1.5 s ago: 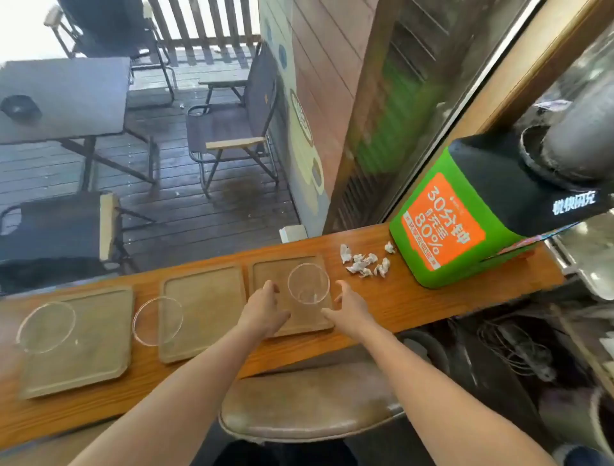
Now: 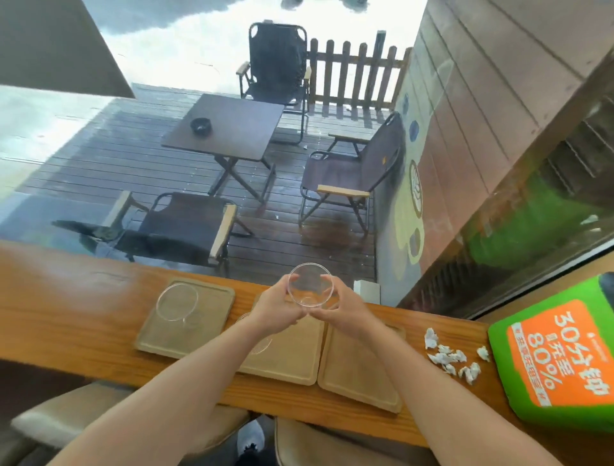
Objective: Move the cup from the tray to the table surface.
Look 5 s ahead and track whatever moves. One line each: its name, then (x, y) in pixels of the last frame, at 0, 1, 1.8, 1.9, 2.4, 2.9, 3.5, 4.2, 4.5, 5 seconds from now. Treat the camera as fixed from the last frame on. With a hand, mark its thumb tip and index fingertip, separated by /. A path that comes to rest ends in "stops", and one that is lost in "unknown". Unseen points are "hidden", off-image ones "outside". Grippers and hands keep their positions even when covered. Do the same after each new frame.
clear plastic cup: (311, 286) (147, 241) (115, 261) stops
clear plastic cup: (178, 304) (178, 304) (178, 304) (178, 304) (178, 304) (178, 304) (175, 303) (72, 303) (57, 281) (68, 263)
left hand: (307, 312)/(301, 277) (147, 263)/(150, 238) (115, 275)/(118, 253) (115, 275)/(118, 255) (106, 291)/(110, 267) (135, 330)/(138, 318) (172, 320)/(180, 288) (76, 322)/(77, 295) (62, 300)/(60, 274) (68, 282)/(67, 261)
right hand: (306, 310)/(319, 276) (136, 262)/(161, 235) (105, 275)/(134, 259) (105, 276)/(133, 260) (120, 288)/(140, 261) (132, 346)/(139, 346) (164, 318)/(196, 291) (67, 319)/(95, 294) (47, 295)/(76, 283) (59, 277)/(88, 262)

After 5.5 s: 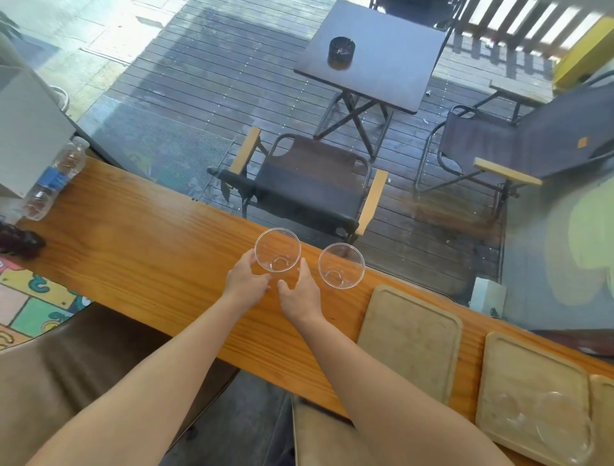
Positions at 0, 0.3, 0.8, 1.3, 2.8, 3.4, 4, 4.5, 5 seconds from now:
clear plastic cup: (555, 426) (555, 426) (555, 426) (555, 426) (194, 288) (218, 238) stops
left hand: (271, 276)/(261, 249) (284, 314)/(281, 301) (456, 389)/(461, 377) (497, 419)/(497, 390) (187, 312)/(190, 277) (210, 257)/(214, 225) (203, 272)/(208, 250) (303, 336)/(304, 332) (408, 389)/(405, 388)
right hand: (279, 279)/(304, 255) (302, 314)/(302, 310) (485, 425)/(482, 425) (551, 460)/(567, 435) (191, 312)/(215, 291) (209, 254)/(235, 246) (220, 271)/(249, 264) (331, 352)/(327, 357) (461, 415)/(456, 415)

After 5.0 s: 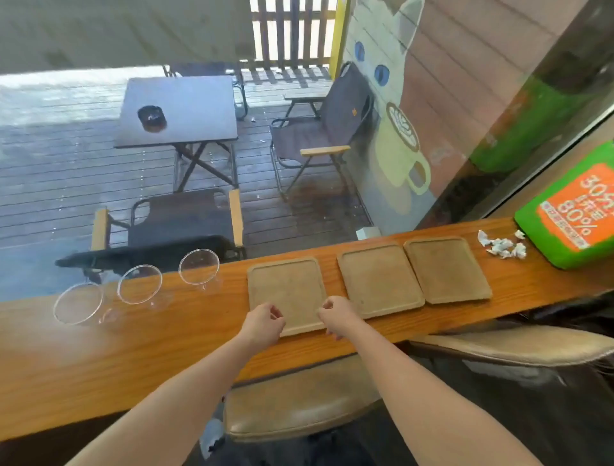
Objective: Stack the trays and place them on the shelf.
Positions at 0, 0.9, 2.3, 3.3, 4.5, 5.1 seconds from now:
square wooden tray: (288, 296) (294, 304) (384, 277) (365, 294) (446, 265) (450, 261)
square wooden tray: (380, 280) (380, 280) hidden (383, 332) hidden hidden
left hand: (282, 316)/(281, 318) (260, 305)/(251, 318) (354, 280)/(354, 290) (339, 289)/(329, 309) (425, 268)/(415, 281) (424, 268)/(423, 276)
right hand: (320, 309)/(321, 312) (329, 301)/(336, 299) (417, 279)/(416, 272) (397, 283)/(405, 286) (476, 258)/(476, 261) (480, 259)/(479, 264)

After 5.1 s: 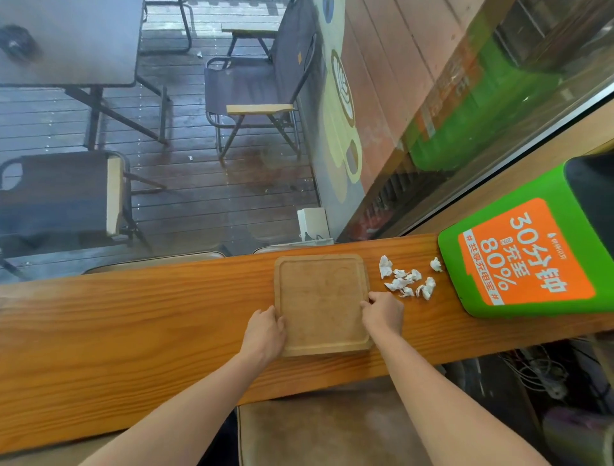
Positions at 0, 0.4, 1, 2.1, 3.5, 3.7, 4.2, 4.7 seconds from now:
square wooden tray: (322, 304) (322, 306) (324, 305) (378, 367) outside outside outside outside
square wooden tray: hidden hidden hidden (341, 427) outside outside outside outside
square wooden tray: hidden hidden hidden (339, 415) outside outside outside outside
left hand: (280, 313)/(280, 322) (280, 316)/(282, 328) (286, 294)/(275, 311) (330, 291)/(321, 298) outside outside outside outside
right hand: (367, 302)/(365, 308) (369, 302)/(368, 299) (351, 292)/(359, 299) (431, 360)/(426, 344) outside outside outside outside

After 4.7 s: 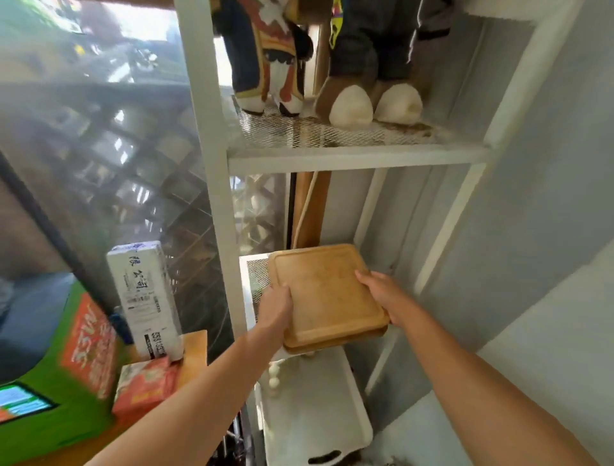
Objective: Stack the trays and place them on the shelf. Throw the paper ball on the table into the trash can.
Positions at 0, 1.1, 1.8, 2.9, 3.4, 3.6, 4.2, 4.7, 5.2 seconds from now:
square wooden tray: (325, 294) (325, 292) (311, 313) hidden hidden hidden hidden hidden hidden
square wooden tray: (335, 341) (332, 339) (319, 349) hidden hidden hidden hidden hidden hidden
square wooden tray: (336, 346) (332, 345) (320, 356) hidden hidden hidden hidden hidden hidden
left hand: (284, 283)/(285, 289) (285, 285)/(281, 294) (271, 409)/(269, 397) outside outside outside outside outside outside
right hand: (353, 270)/(351, 277) (352, 273)/(359, 274) (319, 382)/(328, 402) outside outside outside outside outside outside

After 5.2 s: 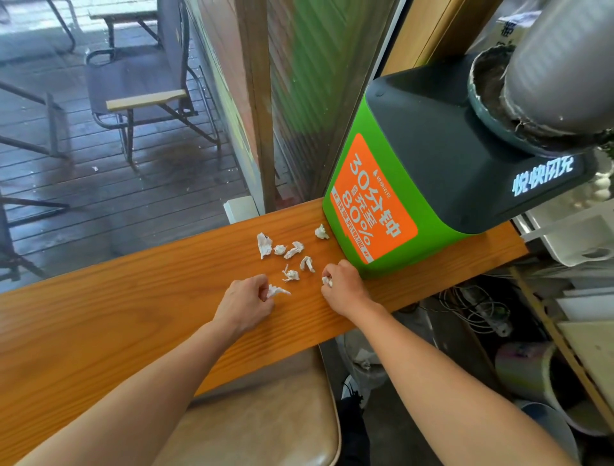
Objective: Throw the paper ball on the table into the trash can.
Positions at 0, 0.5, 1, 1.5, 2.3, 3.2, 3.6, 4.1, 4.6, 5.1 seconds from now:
crumpled white paper ball: (265, 245) (265, 245) (265, 245) (263, 245) (275, 281) hidden hidden hidden hidden hidden
crumpled white paper ball: (276, 291) (263, 293) hidden hidden hidden hidden hidden hidden hidden hidden
crumpled white paper ball: (307, 263) (307, 263) (307, 263) (307, 262) (317, 276) hidden hidden hidden hidden hidden
crumpled white paper ball: (295, 250) (295, 250) (295, 250) (295, 250) (295, 250) (295, 250) (292, 251) (317, 253) hidden hidden
crumpled white paper ball: (291, 275) (291, 275) (291, 275) (291, 275) (291, 275) (291, 275) (291, 275) (291, 275) (296, 276) (280, 288)
crumpled white paper ball: (321, 232) (321, 232) (321, 232) (321, 232) (321, 232) (321, 232) (321, 232) (321, 232) (318, 231) (319, 252)
left hand: (269, 298)/(264, 300) (258, 295)/(265, 297) (269, 273)/(269, 268) (265, 248)/(260, 229) (260, 272)/(273, 275) (261, 281)/(272, 278) (286, 249)/(288, 239) (278, 259)/(276, 260) (306, 274)/(297, 265) (286, 276)/(278, 286)
right hand: (325, 282)/(324, 277) (330, 285)/(324, 284) (316, 277)/(313, 275) (303, 265)/(307, 251) (321, 277)/(306, 278) (302, 262)/(299, 258) (290, 250)/(285, 239) (314, 250)/(316, 252) (315, 232)/(318, 223) (316, 249)/(322, 248)

